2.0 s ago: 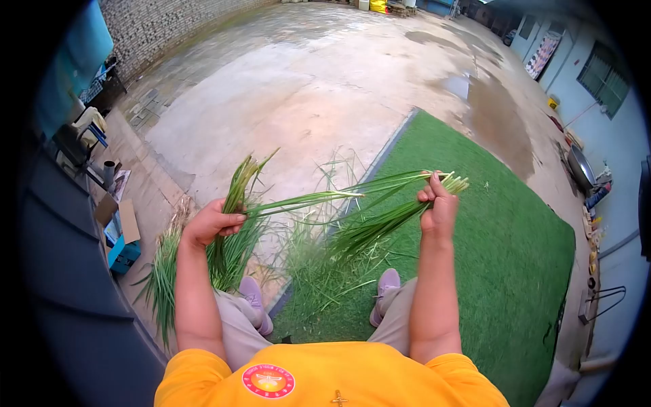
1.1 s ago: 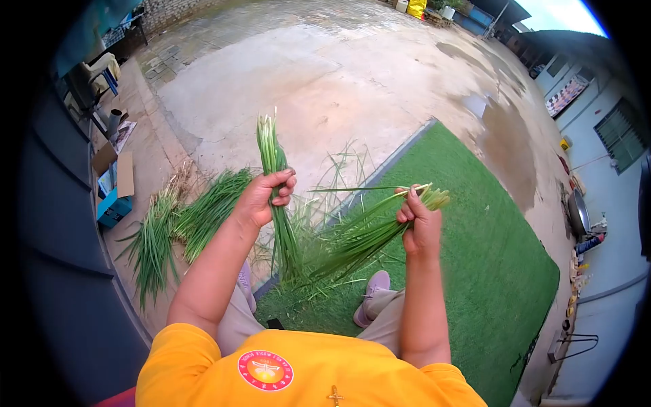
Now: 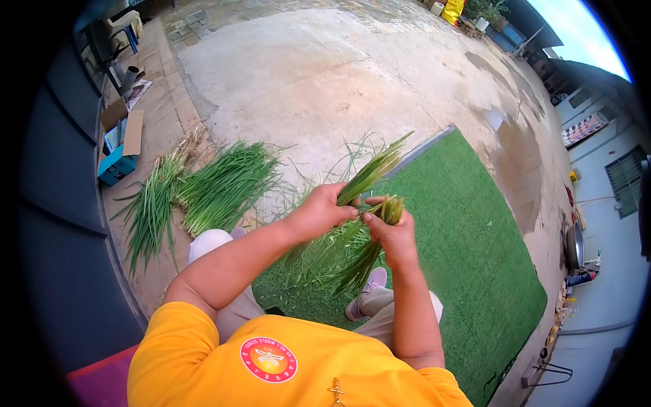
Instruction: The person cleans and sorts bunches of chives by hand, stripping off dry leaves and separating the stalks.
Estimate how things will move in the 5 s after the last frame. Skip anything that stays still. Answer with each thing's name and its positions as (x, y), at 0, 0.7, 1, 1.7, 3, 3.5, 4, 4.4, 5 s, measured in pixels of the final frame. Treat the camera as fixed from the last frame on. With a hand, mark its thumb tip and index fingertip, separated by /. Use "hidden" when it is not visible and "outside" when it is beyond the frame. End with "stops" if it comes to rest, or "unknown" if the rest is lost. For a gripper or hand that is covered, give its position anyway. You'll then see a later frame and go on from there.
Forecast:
bunch of chives with dry ends: (349, 193) (305, 172) (316, 178) (271, 166) (341, 192) (354, 203) (350, 203) (325, 192) (332, 200)
bunch of chives with pale stems: (370, 247) (398, 237) (372, 234) (407, 224) (368, 240) (370, 234) (366, 242) (378, 236) (368, 228)
left hand: (356, 214)/(357, 207) (327, 178)/(327, 170) (333, 200)/(336, 189) (293, 160)/(297, 156) (353, 212)/(350, 201) (365, 226)/(359, 222) (360, 223)/(355, 216) (344, 209)/(337, 206) (351, 214)/(344, 213)
right hand: (365, 215)/(369, 202) (424, 192)/(411, 198) (390, 190)/(378, 194) (437, 186)/(435, 187) (380, 199)/(379, 197) (404, 195)/(402, 195) (376, 201)/(374, 202) (434, 192)/(426, 196) (414, 191)/(410, 190)

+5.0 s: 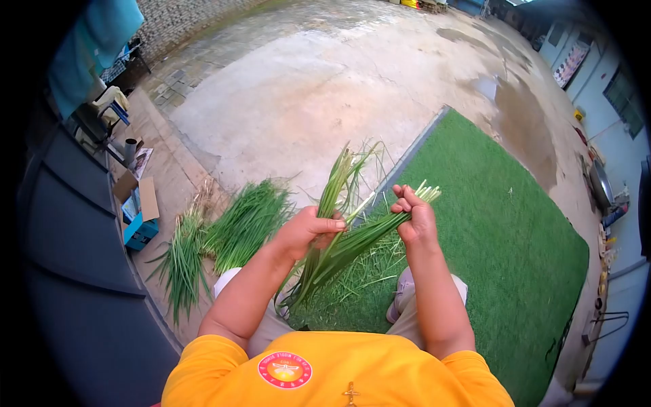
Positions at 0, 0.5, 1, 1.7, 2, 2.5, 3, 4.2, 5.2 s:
bunch of chives with dry ends: (324, 216) (325, 223) (322, 214) (338, 225) (324, 214) (305, 206) (316, 208) (340, 227) (271, 205)
bunch of chives with pale stems: (371, 232) (367, 247) (384, 242) (386, 239) (391, 232) (404, 223) (383, 231) (376, 246) (424, 234)
left hand: (344, 223)/(339, 225) (343, 217)/(337, 223) (340, 212)/(342, 218) (350, 238)/(357, 239) (341, 206)/(344, 216) (320, 199)/(328, 210) (332, 208)/(336, 218) (355, 231)/(363, 238) (280, 180)/(286, 180)
right hand: (406, 184)/(401, 185) (372, 198)/(367, 200) (416, 184)/(410, 188) (400, 183)/(397, 180) (403, 185)/(403, 187) (432, 173)/(425, 181) (392, 186)/(389, 184) (381, 191)/(377, 189) (438, 179)/(439, 172)

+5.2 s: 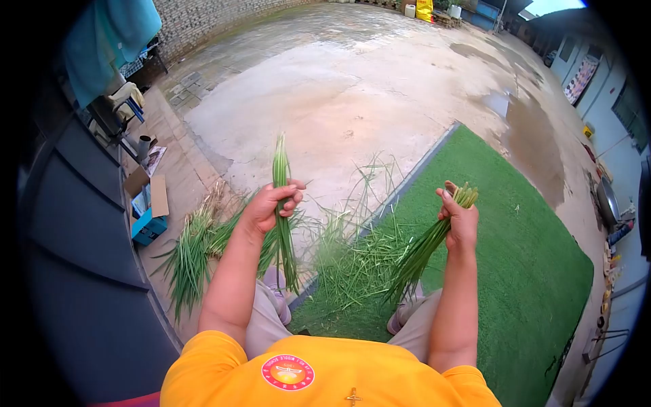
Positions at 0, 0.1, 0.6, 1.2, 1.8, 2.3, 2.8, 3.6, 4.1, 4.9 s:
bunch of chives with dry ends: (282, 209) (301, 216) (346, 239) (341, 229) (340, 229) (328, 223) (326, 227) (307, 212) (333, 232) (304, 199)
bunch of chives with pale stems: (427, 244) (416, 243) (381, 250) (386, 250) (373, 252) (395, 236) (387, 237) (382, 252) (375, 255) (400, 255)
left hand: (291, 186)/(297, 186) (314, 200)/(321, 198) (361, 249)/(367, 247) (355, 224)/(357, 222) (359, 228)/(356, 224) (346, 226)/(346, 221) (345, 227)/(345, 223) (327, 208)/(325, 204) (355, 222)/(355, 226) (323, 202)/(325, 202)
right hand: (443, 191)/(444, 185) (426, 194)/(427, 188) (385, 199)/(385, 198) (386, 208)/(388, 208) (377, 209)/(379, 210) (430, 186)/(429, 191) (373, 216)/(374, 210) (405, 197)/(404, 206) (390, 201)/(386, 204) (434, 197)/(427, 198)

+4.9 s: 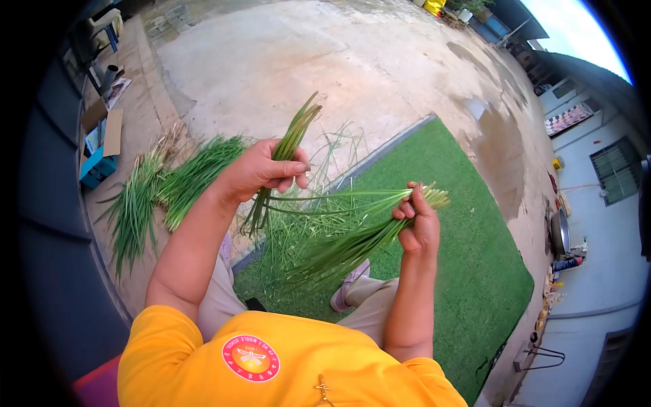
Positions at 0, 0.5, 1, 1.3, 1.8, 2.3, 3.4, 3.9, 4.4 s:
bunch of chives with dry ends: (282, 158) (293, 171) (322, 207) (322, 210) (310, 196) (263, 164) (326, 215) (316, 192) (298, 188)
bunch of chives with pale stems: (371, 237) (364, 235) (357, 231) (356, 233) (338, 234) (365, 238) (371, 235) (359, 227) (360, 229)
left hand: (303, 165)/(304, 166) (318, 180)/(324, 173) (338, 229)/(342, 225) (337, 232)/(341, 227) (324, 215)/(322, 212) (288, 175)/(287, 171) (339, 221)/(344, 227) (333, 197)/(334, 194) (317, 189)/(315, 187)
right hand: (419, 186)/(411, 184) (405, 187)/(398, 187) (384, 210)/(378, 201) (384, 214)/(377, 203) (345, 208)/(348, 197) (359, 199)/(357, 197) (366, 189)/(366, 188) (397, 179)/(394, 182) (381, 176)/(380, 167)

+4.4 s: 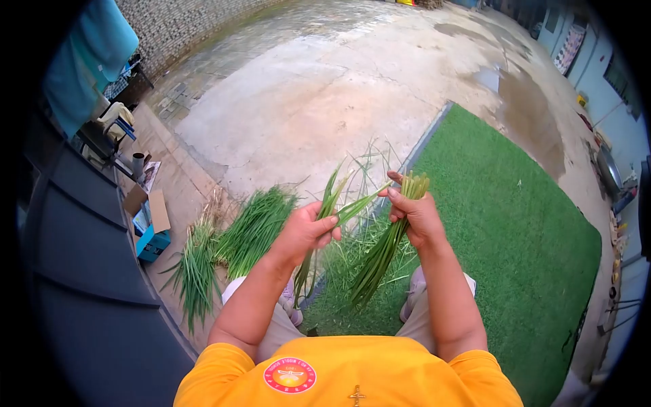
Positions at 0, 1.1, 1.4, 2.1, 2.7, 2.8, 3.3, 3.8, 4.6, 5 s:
bunch of chives with dry ends: (320, 221) (263, 211) (238, 206) (273, 205) (341, 246) (342, 250) (338, 226) (298, 215) (336, 231) (336, 230)
bunch of chives with pale stems: (389, 242) (408, 246) (412, 241) (411, 224) (379, 251) (380, 247) (382, 252) (384, 249) (386, 256) (386, 255)
left hand: (337, 217)/(336, 216) (253, 170)/(259, 168) (225, 165)/(231, 164) (266, 169)/(280, 169) (355, 226)/(361, 226) (360, 229)/(367, 231) (340, 212)/(353, 216) (303, 187)/(308, 186) (356, 233)/(358, 230) (356, 232)/(357, 228)
right hand: (391, 187)/(391, 179) (437, 185)/(435, 183) (445, 184)/(445, 183) (454, 179)/(447, 178) (372, 206)/(371, 204) (369, 211)/(372, 211) (379, 207)/(381, 209) (390, 204)/(394, 202) (382, 210)/(386, 211) (378, 215)/(379, 208)

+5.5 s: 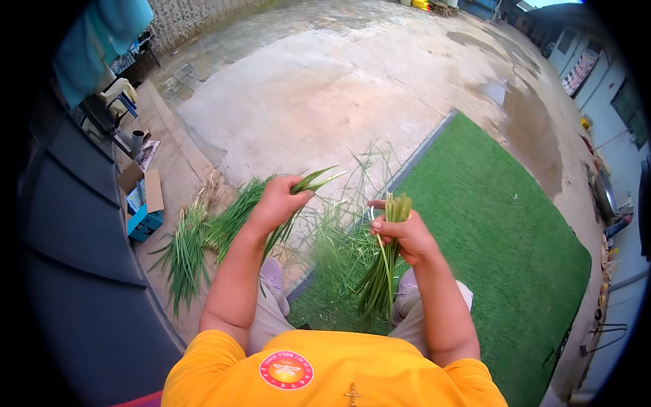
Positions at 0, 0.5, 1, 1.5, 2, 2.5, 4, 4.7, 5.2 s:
bunch of chives with dry ends: (290, 201) (329, 225) (334, 227) (289, 193) (303, 214) (301, 214) (379, 191) hidden hidden
bunch of chives with pale stems: (386, 256) (381, 245) (387, 243) (420, 235) (403, 240) (423, 224) (420, 229) (408, 238) (387, 246)
left hand: (313, 196)/(313, 196) (346, 215)/(348, 223) (351, 211)/(361, 213) (287, 166)/(295, 164) (316, 185)/(323, 191) (325, 213)/(324, 223) (319, 201)/(319, 216) (315, 186)/(320, 183) (365, 232)/(366, 232)
right hand: (375, 225)/(372, 204) (376, 203)/(374, 196) (388, 199)/(389, 203) (455, 183)/(456, 185) (401, 196)/(402, 186) (472, 175)/(465, 177) (465, 182)/(461, 182) (428, 189)/(426, 187) (396, 202)/(398, 202)

